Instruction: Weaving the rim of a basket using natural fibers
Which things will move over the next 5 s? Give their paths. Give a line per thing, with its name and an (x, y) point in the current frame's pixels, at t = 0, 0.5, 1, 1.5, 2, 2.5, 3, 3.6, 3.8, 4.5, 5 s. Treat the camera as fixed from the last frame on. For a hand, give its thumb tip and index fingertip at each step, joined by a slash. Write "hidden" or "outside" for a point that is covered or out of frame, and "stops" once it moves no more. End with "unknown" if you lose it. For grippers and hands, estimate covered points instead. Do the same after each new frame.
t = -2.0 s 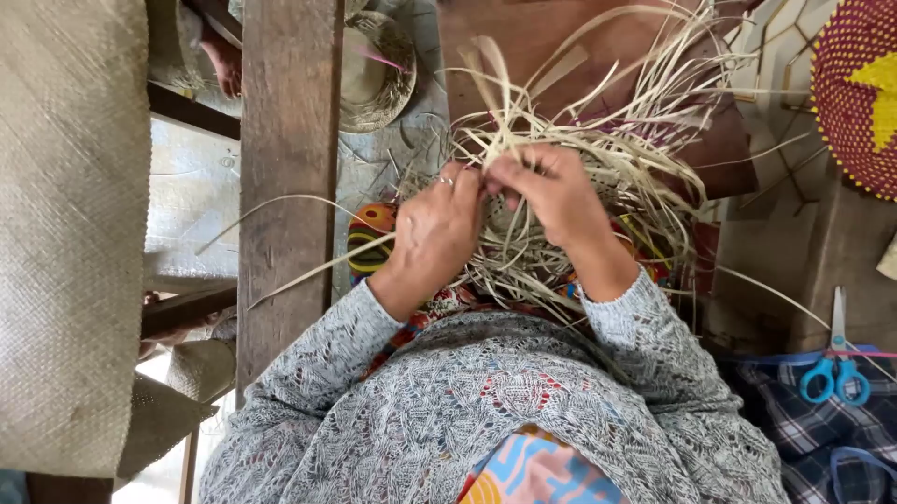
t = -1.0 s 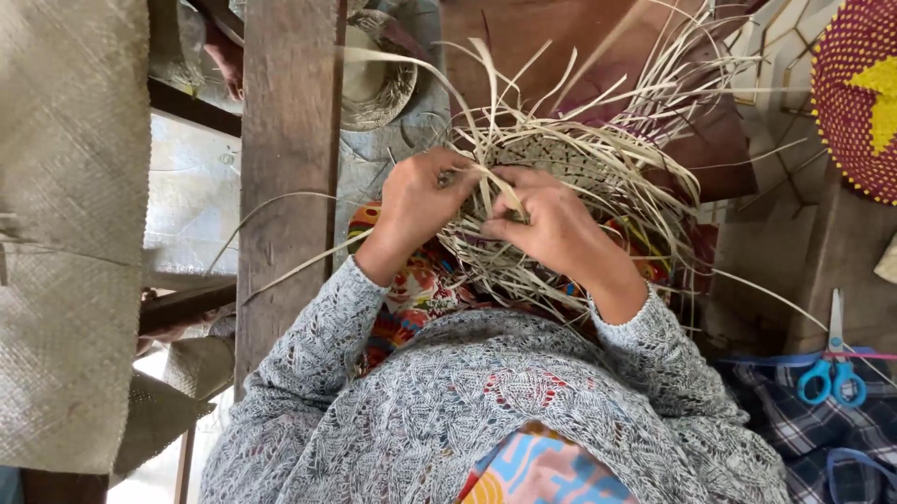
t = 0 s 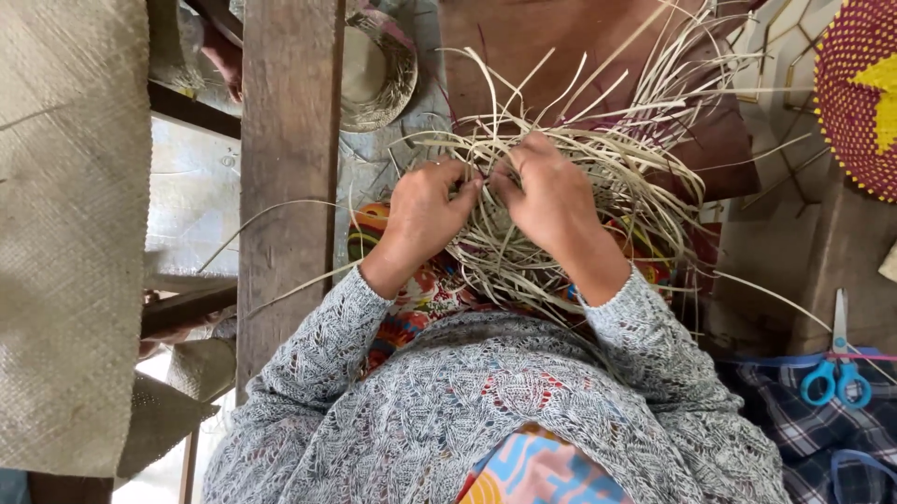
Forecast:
left hand: (478, 183)/(479, 179) (467, 191)/(473, 190) (476, 177)/(479, 163) (481, 185)/(476, 173) (482, 177)/(474, 174) (476, 177)/(469, 182) (397, 91)/(390, 97) (481, 208)/(463, 203) (478, 182)/(457, 195) (483, 195)/(483, 182) (483, 190)/(480, 162)
right hand: (492, 182)/(500, 178) (495, 177)/(489, 177) (497, 173)/(491, 155) (494, 165)/(498, 163) (474, 235)/(475, 206) (483, 210)/(474, 199) (474, 266)/(481, 257) (462, 249)/(477, 235) (476, 300)/(479, 296) (493, 185)/(484, 179) (434, 255)/(428, 266)

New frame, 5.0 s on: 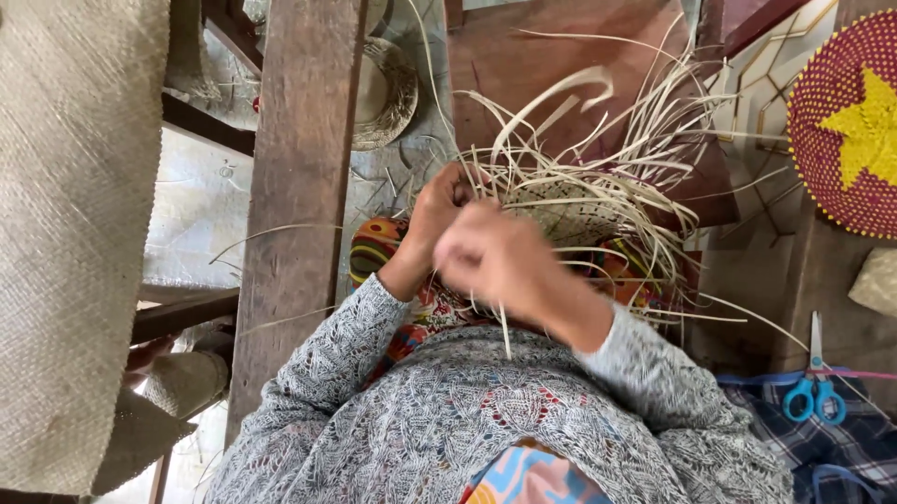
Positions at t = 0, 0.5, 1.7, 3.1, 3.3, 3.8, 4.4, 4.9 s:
left hand: (490, 206)/(488, 180) (478, 260)/(452, 279) (472, 207)/(470, 205) (484, 237)/(490, 230) (482, 234)/(491, 230) (467, 213)/(475, 233) (484, 233)/(481, 232) (481, 221)/(486, 222)
right hand: (447, 264)/(441, 274) (500, 196)/(497, 190) (494, 221)/(502, 204) (513, 222)/(515, 224) (508, 230)/(519, 229) (630, 178)/(630, 174) (513, 217)/(511, 211) (489, 265)/(493, 263)

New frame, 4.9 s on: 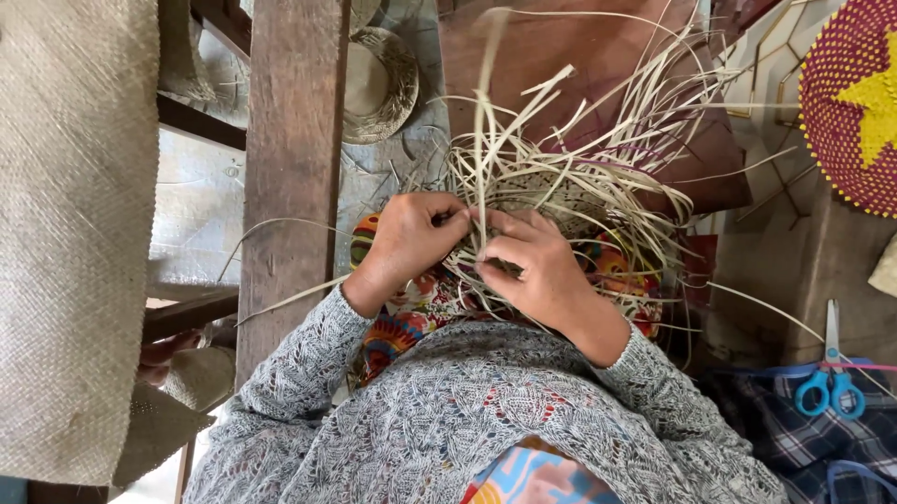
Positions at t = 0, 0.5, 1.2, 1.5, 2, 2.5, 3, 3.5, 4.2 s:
left hand: (469, 215)/(475, 216) (473, 214)/(474, 208) (474, 218)/(464, 217) (476, 216)/(471, 211) (480, 215)/(489, 207) (471, 201)/(480, 202) (472, 208)/(472, 214) (477, 216)/(475, 216) (488, 215)/(488, 210)
right hand: (478, 261)/(480, 258) (482, 236)/(487, 222) (513, 213)/(501, 201) (492, 202)/(505, 200) (484, 206)/(485, 200) (488, 242)/(483, 242) (484, 232)/(480, 244) (521, 212)/(507, 214) (495, 210)/(501, 209)

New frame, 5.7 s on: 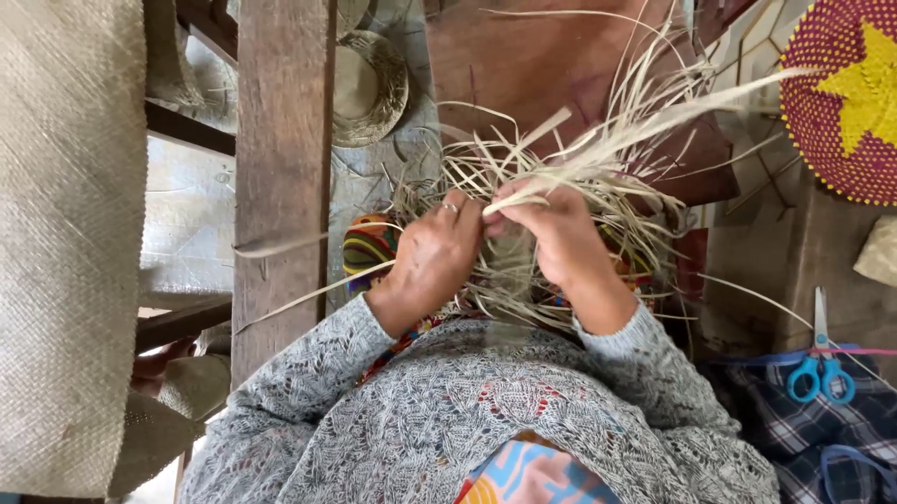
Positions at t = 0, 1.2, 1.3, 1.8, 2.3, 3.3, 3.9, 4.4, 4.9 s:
left hand: (491, 223)/(476, 214) (459, 198)/(453, 207) (462, 195)/(458, 202) (461, 183)/(459, 206) (472, 201)/(466, 198) (476, 193)/(463, 175) (481, 281)/(472, 282) (432, 203)/(450, 206) (301, 95)/(290, 100)
right hand: (501, 206)/(492, 203) (762, 235)/(630, 240) outside/(797, 199) (454, 299)/(469, 295) (482, 325)/(490, 328) (419, 253)/(423, 258) (477, 197)/(473, 192) (468, 199)/(472, 197) (470, 198)/(470, 196)

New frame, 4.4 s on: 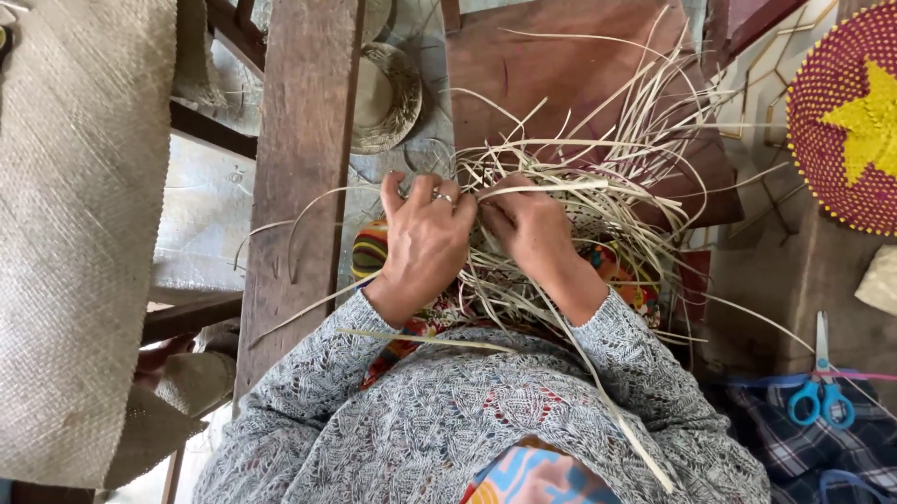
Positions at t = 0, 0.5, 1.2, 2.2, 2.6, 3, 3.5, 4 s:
left hand: (446, 211)/(464, 215) (327, 102)/(316, 106) (365, 129)/(392, 120) (466, 230)/(469, 228) (460, 236)/(458, 232) (457, 237)/(462, 230) (466, 246)/(472, 237) (468, 245)/(468, 237)
right hand: (480, 209)/(484, 208) (483, 209)/(484, 207) (481, 207)/(477, 202) (498, 222)/(502, 220) (484, 224)/(489, 224) (483, 224)/(488, 219) (486, 232)/(478, 241) (489, 230)/(488, 223)

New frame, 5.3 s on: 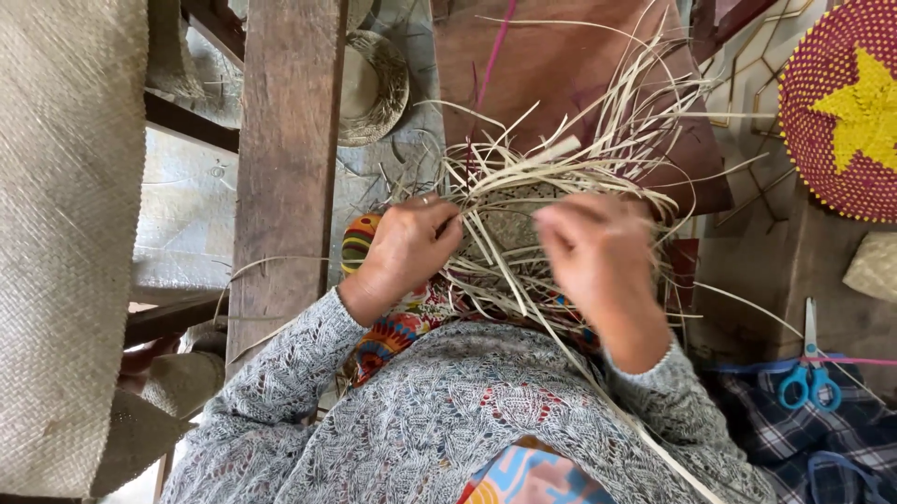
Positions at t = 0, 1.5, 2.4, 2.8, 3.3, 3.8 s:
left hand: (460, 222)/(464, 223) (461, 227)/(463, 227) (465, 223)/(470, 220) (473, 225)/(478, 218) (468, 221)/(469, 217) (474, 214)/(475, 207)
right hand: (539, 225)/(535, 221) (469, 231)/(467, 237) (485, 208)/(490, 208) (479, 214)/(479, 212) (479, 247)/(475, 253) (496, 219)/(492, 223)

